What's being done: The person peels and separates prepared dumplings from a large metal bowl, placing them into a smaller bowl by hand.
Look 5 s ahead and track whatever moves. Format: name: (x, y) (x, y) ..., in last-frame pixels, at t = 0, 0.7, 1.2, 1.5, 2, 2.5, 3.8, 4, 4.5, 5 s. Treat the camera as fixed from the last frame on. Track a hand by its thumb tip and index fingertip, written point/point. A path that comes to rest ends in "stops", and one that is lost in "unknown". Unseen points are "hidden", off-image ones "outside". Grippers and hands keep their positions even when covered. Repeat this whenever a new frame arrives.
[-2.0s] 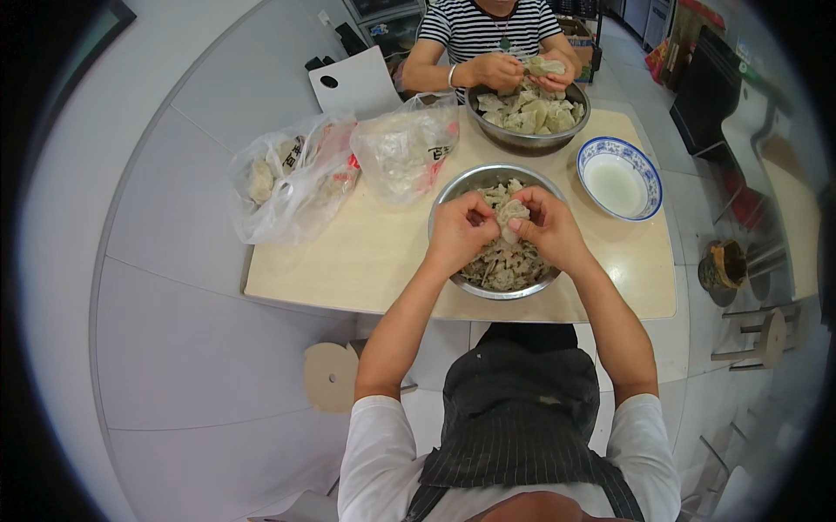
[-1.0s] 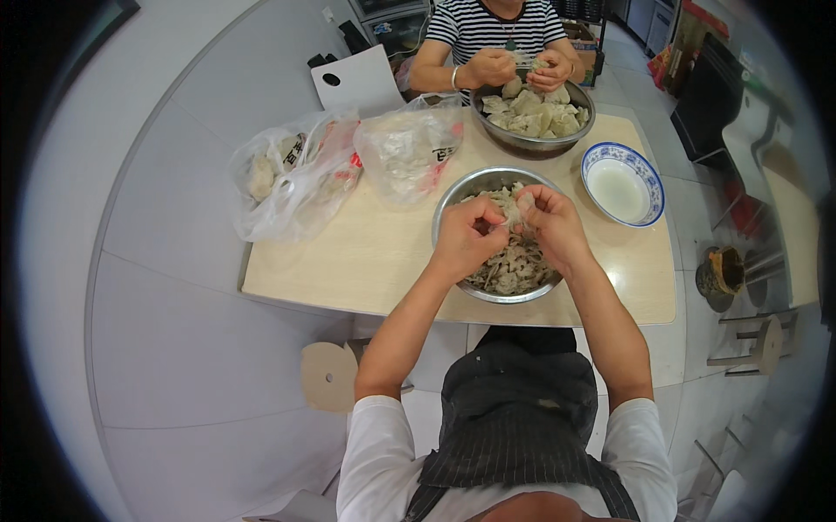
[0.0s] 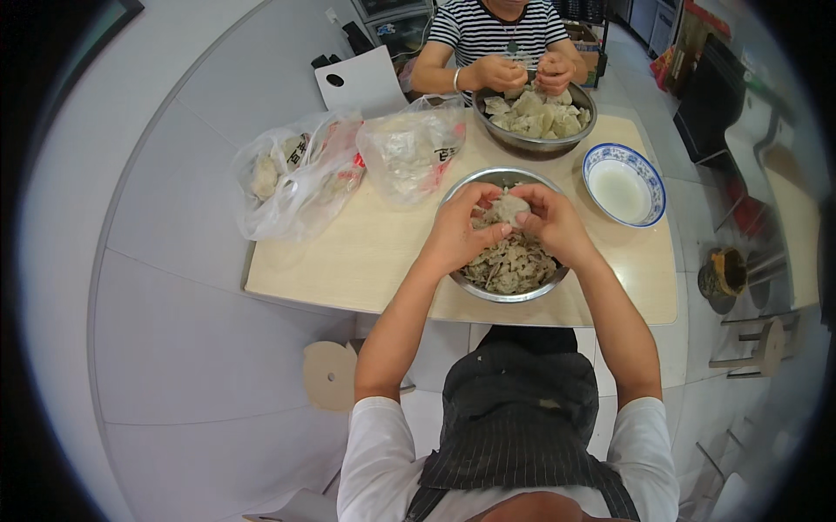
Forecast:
pale dumpling wrapper piece: (511, 211) (532, 214) (513, 222) (514, 217) (502, 216) (512, 221) (524, 214) (511, 222) (515, 214) (519, 215)
left hand: (504, 217)/(497, 203) (477, 204)/(475, 202) (492, 209)/(487, 211) (508, 227)/(504, 214) (490, 209)/(487, 205) (504, 227)/(501, 217) (488, 218)/(490, 210) (502, 225)/(498, 220) (503, 224)/(499, 218) (507, 227)/(505, 216)
right hand: (513, 212)/(512, 195) (521, 221)/(518, 202) (514, 223)/(517, 207) (515, 222)/(517, 206) (508, 224)/(511, 211) (516, 231)/(514, 213) (524, 223)/(525, 201) (515, 231)/(515, 212) (516, 223)/(520, 210) (514, 220)/(516, 208)

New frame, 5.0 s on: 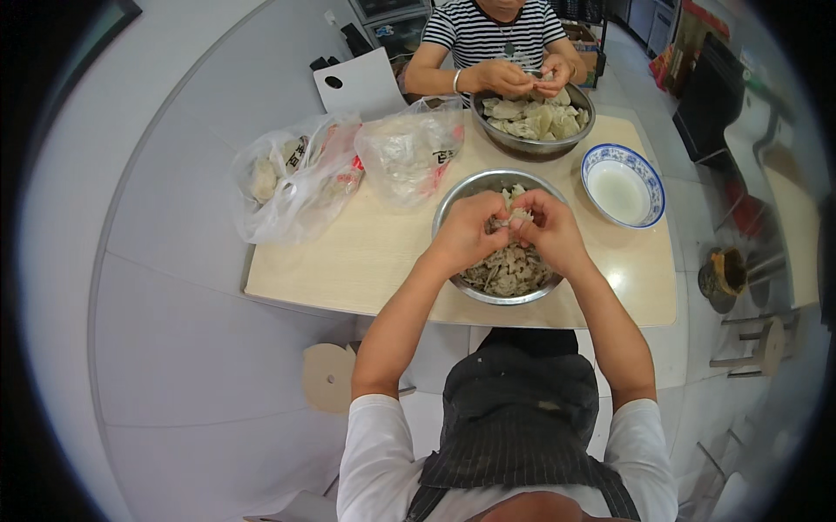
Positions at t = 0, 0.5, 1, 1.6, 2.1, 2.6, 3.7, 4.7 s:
pale dumpling wrapper piece: (517, 217) (525, 226) (522, 220) (505, 225) (523, 196) (503, 215) (530, 208) (508, 217)
left hand: (505, 229)/(503, 218) (474, 205)/(472, 197) (478, 218)/(478, 207) (498, 231)/(495, 222) (491, 233)/(486, 222) (500, 220)/(492, 214) (509, 232)/(508, 222) (497, 215)/(493, 210)
right hand: (512, 222)/(514, 210) (513, 228)/(513, 219) (508, 222)/(505, 218) (507, 226)/(513, 230) (516, 207)/(520, 201) (501, 215)/(505, 213) (525, 208)/(522, 205) (506, 224)/(508, 216)

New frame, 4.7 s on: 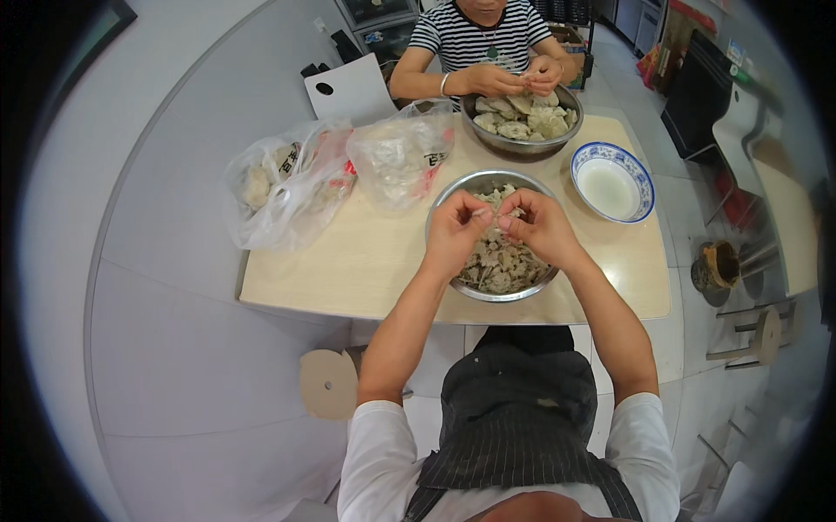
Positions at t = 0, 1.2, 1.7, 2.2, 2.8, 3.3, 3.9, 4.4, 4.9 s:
pale dumpling wrapper piece: (500, 215) (513, 216) (536, 187) hidden hidden hidden hidden hidden hidden
pale dumpling wrapper piece: hidden hidden hidden hidden (518, 207) (514, 205) (533, 178) (512, 213) (510, 214)
left hand: (490, 214)/(485, 209) (473, 218)/(468, 206) (495, 228)/(495, 219) (507, 231)/(505, 204) (496, 220)/(495, 211) (495, 230)/(492, 226) (479, 246)/(479, 237) (486, 212)/(479, 211) (492, 209)/(487, 207)
right hand: (499, 223)/(500, 215) (507, 220)/(505, 213) (528, 199)/(521, 185) (532, 230)/(520, 200) (509, 207)/(509, 201) (512, 185)/(512, 182) (530, 176)/(531, 169) (503, 214)/(504, 207) (506, 210)/(503, 204)

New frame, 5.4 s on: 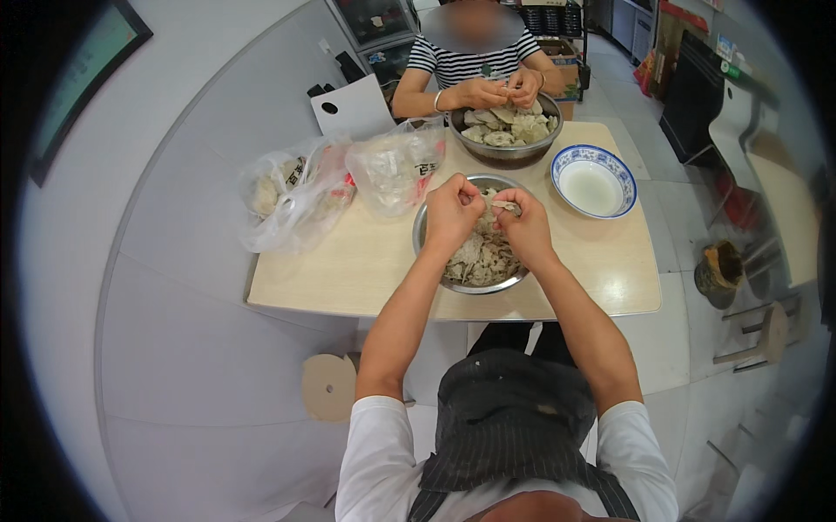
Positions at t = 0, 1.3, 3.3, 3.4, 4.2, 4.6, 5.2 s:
pale dumpling wrapper piece: (506, 207) (488, 201) (487, 216) (496, 215) hidden hidden hidden
pale dumpling wrapper piece: hidden hidden hidden hidden (477, 227) (486, 224) (493, 219)
left hand: (476, 198)/(471, 198) (471, 210)/(470, 201) (472, 219)/(474, 203) (471, 218)/(472, 203) (467, 237)/(472, 215) (467, 222)/(465, 216) (479, 218)/(477, 211)
right hand: (494, 208)/(494, 202) (477, 209)/(478, 201) (494, 213)/(494, 207) (495, 213)/(494, 208) (475, 240)/(478, 215) (490, 233)/(486, 214) (481, 222)/(493, 216)

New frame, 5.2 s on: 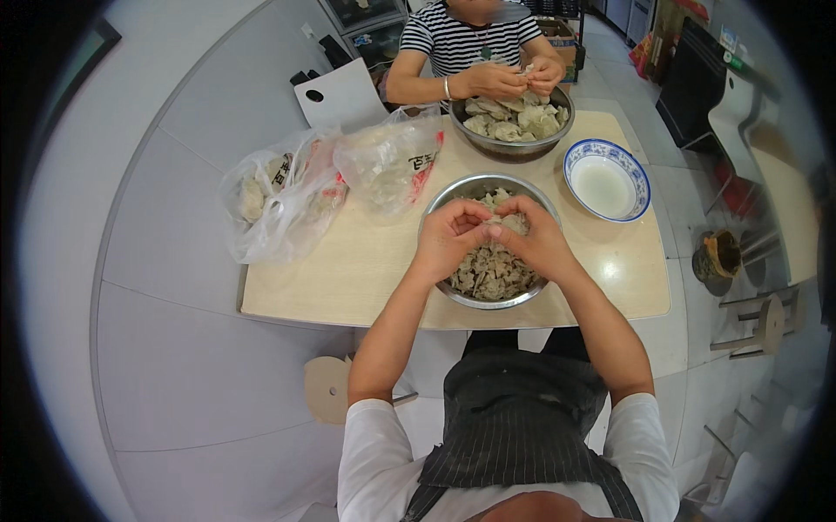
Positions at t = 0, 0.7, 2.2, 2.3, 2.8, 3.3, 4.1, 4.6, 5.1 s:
left hand: (492, 226)/(489, 217) (485, 230)/(486, 221) (484, 236)/(482, 230) (484, 232)/(481, 226) (474, 223)/(474, 215) (492, 238)/(489, 218) (484, 227)/(484, 224) (473, 229)/(477, 206) (475, 237)/(472, 224)

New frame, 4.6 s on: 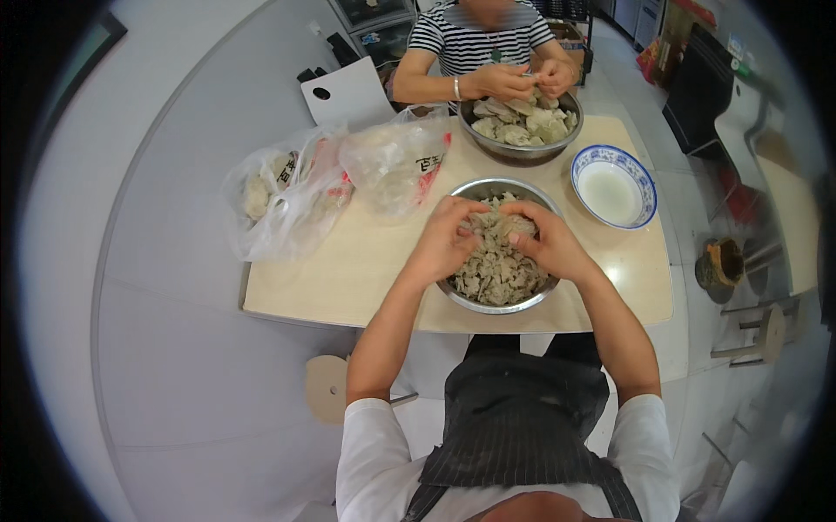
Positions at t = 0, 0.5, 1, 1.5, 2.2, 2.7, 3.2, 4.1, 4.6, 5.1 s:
pale dumpling wrapper piece: (519, 228) (522, 228) (524, 239) (507, 235) (527, 230) (518, 227) (502, 229) (502, 236) (502, 232) hidden
left hand: (479, 233)/(483, 209) (481, 241)/(478, 228) (471, 226)/(464, 219) (492, 236)/(489, 236) (473, 225)/(477, 215) (472, 226)/(471, 214) (488, 246)/(484, 241) (496, 240)/(490, 235) (496, 241)/(488, 232) (479, 245)/(482, 231)
right hand: (512, 231)/(510, 222) (510, 240)/(513, 225) (510, 241)/(512, 234) (500, 240)/(505, 235) (511, 230)/(511, 226) (507, 233)/(509, 226) (509, 226)/(511, 217) (502, 247)/(509, 230) (502, 232)/(502, 228) (524, 233)/(516, 216)

